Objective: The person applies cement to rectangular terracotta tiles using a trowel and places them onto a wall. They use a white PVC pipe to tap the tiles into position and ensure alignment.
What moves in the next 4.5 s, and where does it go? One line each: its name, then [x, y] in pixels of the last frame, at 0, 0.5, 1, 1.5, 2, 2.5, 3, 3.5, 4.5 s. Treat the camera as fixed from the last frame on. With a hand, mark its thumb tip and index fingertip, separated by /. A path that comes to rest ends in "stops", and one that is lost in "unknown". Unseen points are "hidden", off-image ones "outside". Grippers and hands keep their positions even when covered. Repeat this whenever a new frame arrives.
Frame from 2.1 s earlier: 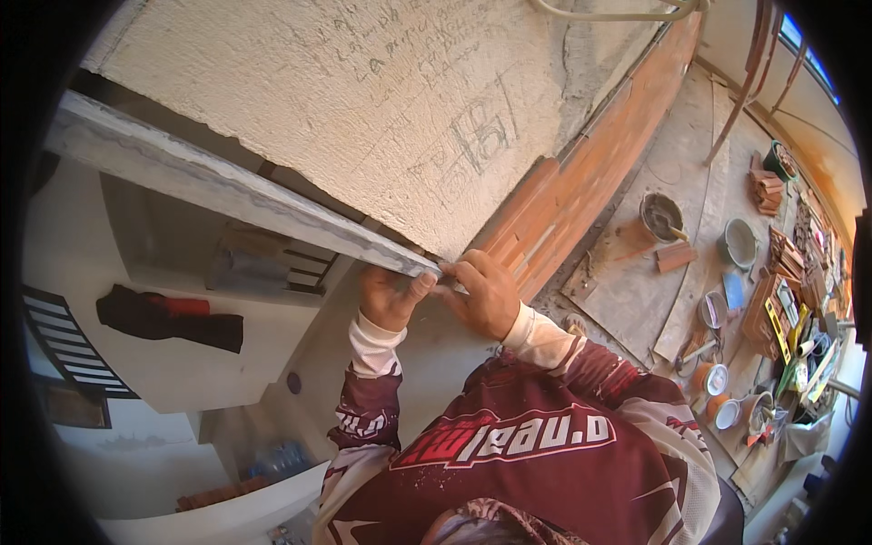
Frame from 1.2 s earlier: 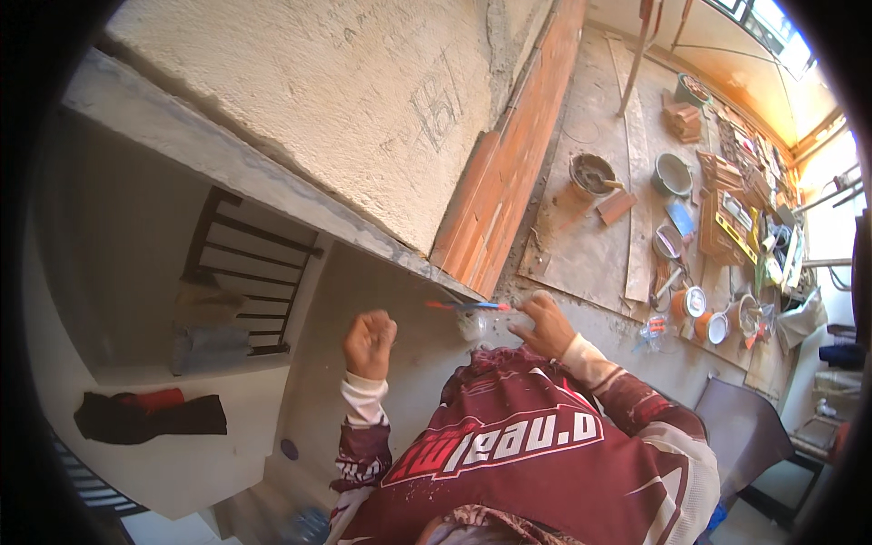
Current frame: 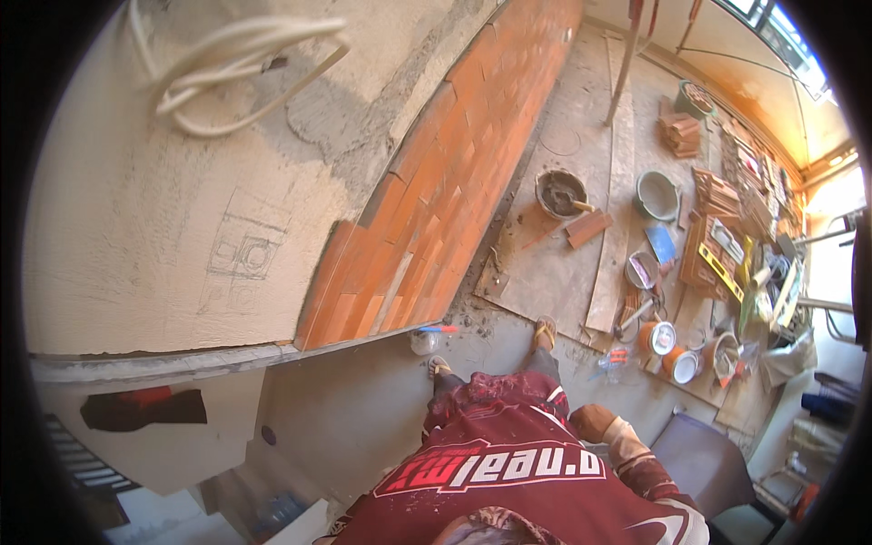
ribbed rectangular terracotta tile: [590, 232] [590, 232] [590, 232] [590, 232] [590, 232] [588, 232] [581, 229] [562, 247] [542, 260]
left hand: [421, 463]/[420, 460] [466, 478]/[462, 476] [478, 450]/[478, 450] [493, 391]/[488, 392] [581, 326]/[580, 320] [572, 331]/[571, 336] [552, 268]/[555, 281] [542, 255]/[547, 262] [541, 271]/[543, 274]
right hand: [572, 430]/[574, 428] [610, 418]/[616, 417] [632, 412]/[630, 417] [634, 336]/[639, 343] [597, 238]/[597, 242] [608, 233]/[606, 225] [604, 234]/[601, 230] [591, 224]/[585, 211] [585, 202]/[586, 200]

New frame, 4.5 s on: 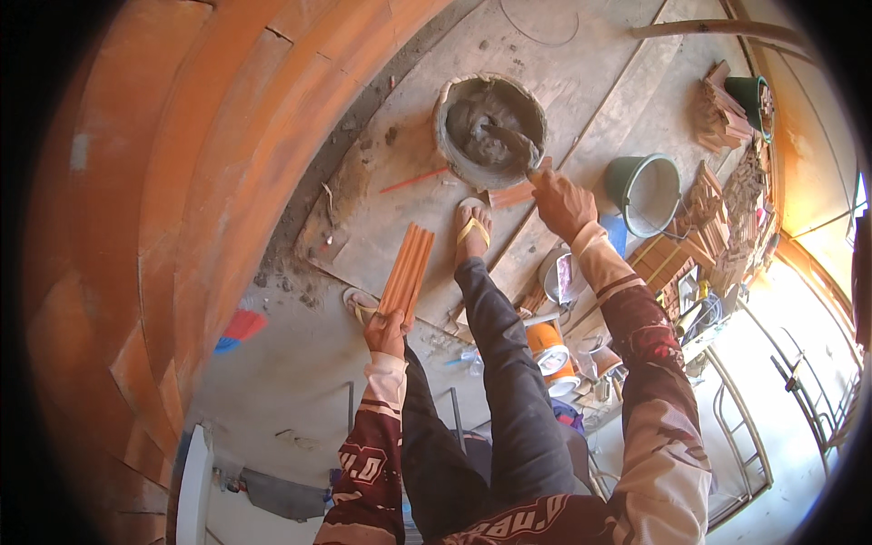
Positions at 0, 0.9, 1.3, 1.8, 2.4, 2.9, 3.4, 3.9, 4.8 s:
ribbed rectangular terracotta tile: [406, 277] [418, 262] [435, 237] [460, 219] [487, 219] [483, 221] [455, 182] [475, 204] [453, 198]
wooden-handled trowel: [527, 163] [503, 169] [529, 186] [523, 190] [496, 217] [498, 241] [528, 242] [506, 223] [527, 238]
left hand: [396, 309]/[400, 308] [409, 295]/[411, 301] [421, 272]/[423, 279] [447, 242]/[449, 246] [479, 225]/[482, 232] [472, 232]/[474, 237] [433, 209]/[439, 214] [453, 228]/[453, 230] [422, 230]/[426, 236]
right hand: [540, 191]/[542, 183] [523, 184]/[521, 183] [550, 203]/[555, 208] [540, 226]/[532, 222] [496, 265]/[509, 243] [495, 291]/[509, 269] [529, 303]/[539, 278] [542, 253]/[512, 267] [536, 286]/[533, 288]

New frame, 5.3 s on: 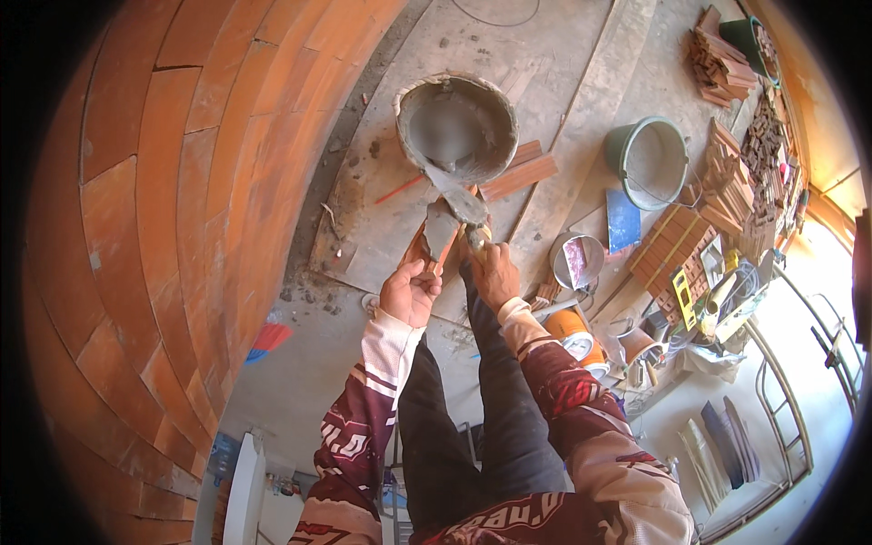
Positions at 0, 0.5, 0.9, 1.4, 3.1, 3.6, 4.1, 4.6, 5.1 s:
ribbed rectangular terracotta tile: [435, 234] [405, 195] [401, 233] [396, 262] [397, 280] [405, 286] [400, 289] [389, 284] [399, 279]
wooden-handled trowel: [470, 215] [506, 229] [506, 173] [487, 148] [488, 119] [482, 152] [447, 127] [463, 111] [452, 132]
left hand: [415, 260]/[426, 260] [398, 244]/[400, 246] [387, 268]/[391, 270] [387, 294]/[394, 297] [390, 316]/[397, 318] [398, 322]/[403, 323] [394, 325]/[400, 326] [385, 323]/[393, 316] [393, 315]/[399, 316]
right hand: [472, 260]/[485, 245] [503, 282]/[519, 264] [514, 198]/[521, 191] [506, 170]/[507, 172] [495, 137]/[498, 141] [502, 166]/[505, 168] [457, 156]/[462, 158] [478, 130]/[481, 135] [471, 146]/[473, 148]

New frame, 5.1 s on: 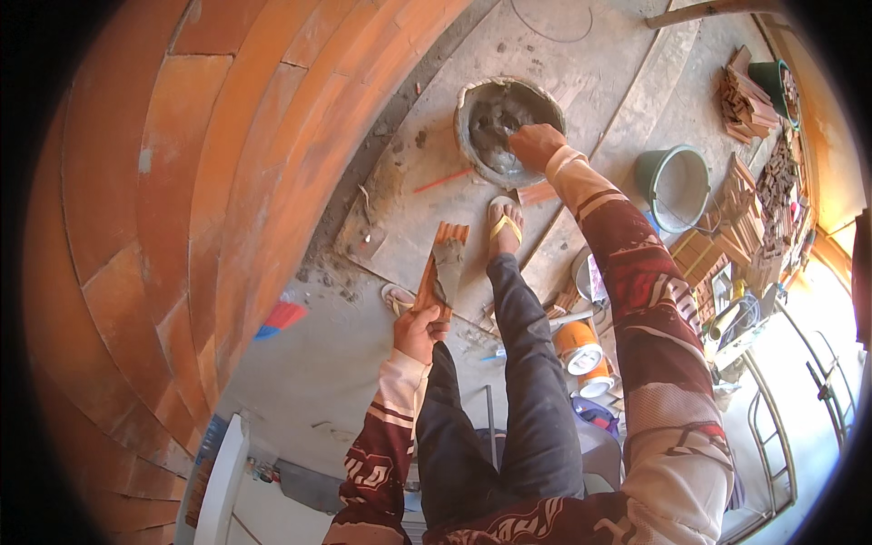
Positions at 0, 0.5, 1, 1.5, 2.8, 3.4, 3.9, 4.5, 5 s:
ribbed rectangular terracotta tile: [441, 270] [454, 249] [463, 231] [477, 191] [501, 193] [482, 173] [503, 209] [465, 192] [476, 191]
wooden-handled trowel: [505, 134] [500, 146] [536, 175] [547, 192] [552, 202] [523, 237] [533, 196] [543, 220] [511, 254]
left hand: [432, 305]/[437, 307] [442, 287]/[446, 288] [447, 263]/[453, 265] [467, 229]/[466, 230] [486, 215]/[488, 219] [466, 199]/[469, 201] [481, 234]/[486, 238] [439, 229]/[444, 233] [457, 226]/[464, 230]
right hand: [523, 149]/[523, 152] [517, 168]/[518, 171] [556, 198]/[555, 204] [562, 230]/[562, 221] [550, 262]/[564, 236] [534, 308]/[549, 280] [524, 249]/[542, 228] [548, 280]/[557, 254] [519, 307]/[530, 283]

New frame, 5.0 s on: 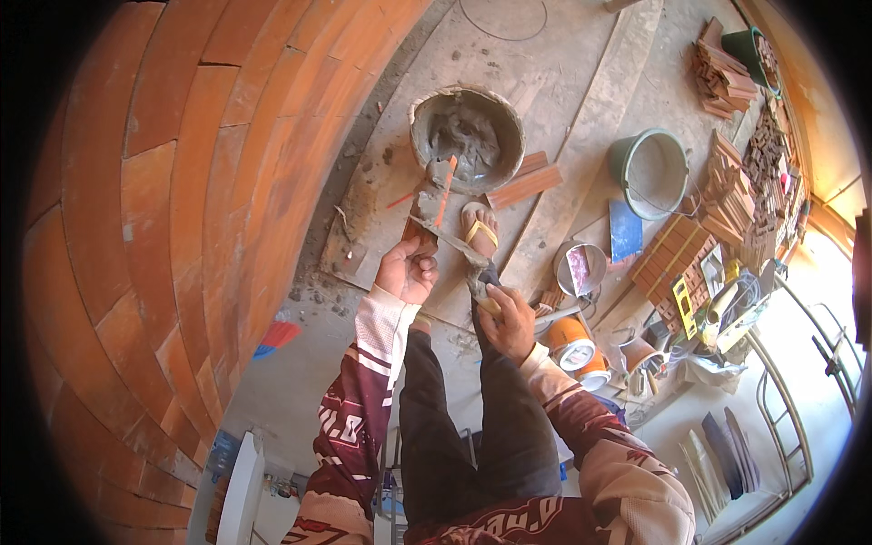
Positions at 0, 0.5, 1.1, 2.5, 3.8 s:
ribbed rectangular terracotta tile: [431, 202] [430, 217] [427, 215] outside [129, 522]
wooden-handled trowel: [471, 258] [495, 190] [494, 221] [493, 165] [493, 165]
left hand: [416, 236]/[423, 239] [418, 263]/[419, 261] [409, 256]/[411, 257] outside outside
right hand: [485, 308]/[492, 284] [502, 241]/[509, 217] [534, 239]/[521, 248] outside/[111, 498] unknown

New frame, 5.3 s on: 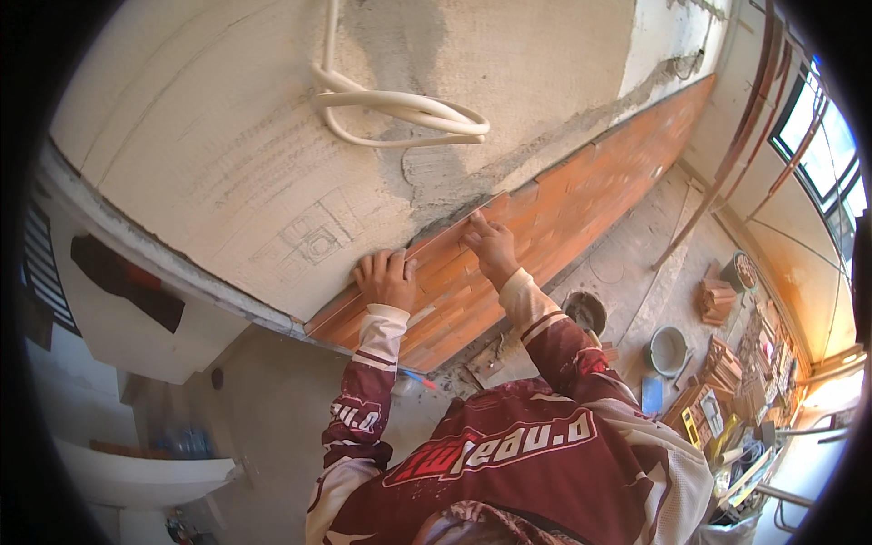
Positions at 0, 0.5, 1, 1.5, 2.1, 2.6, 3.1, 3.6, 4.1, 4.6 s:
left hand: [410, 262]/[403, 254] [409, 262]/[400, 255] [408, 264]/[399, 256] [408, 263]/[398, 254] [402, 274]/[394, 255] [401, 275]/[395, 262] [405, 267]/[397, 254] [406, 269]/[396, 254] [402, 272]/[394, 255] [405, 282]/[392, 261]
right hand: [476, 212]/[471, 222] [484, 223]/[501, 220] [489, 213]/[503, 199] [504, 205]/[506, 196] [514, 204]/[508, 204] [494, 215]/[500, 206] [491, 216]/[500, 206] [497, 216]/[501, 206] [498, 215]/[498, 207] [514, 292]/[516, 279]

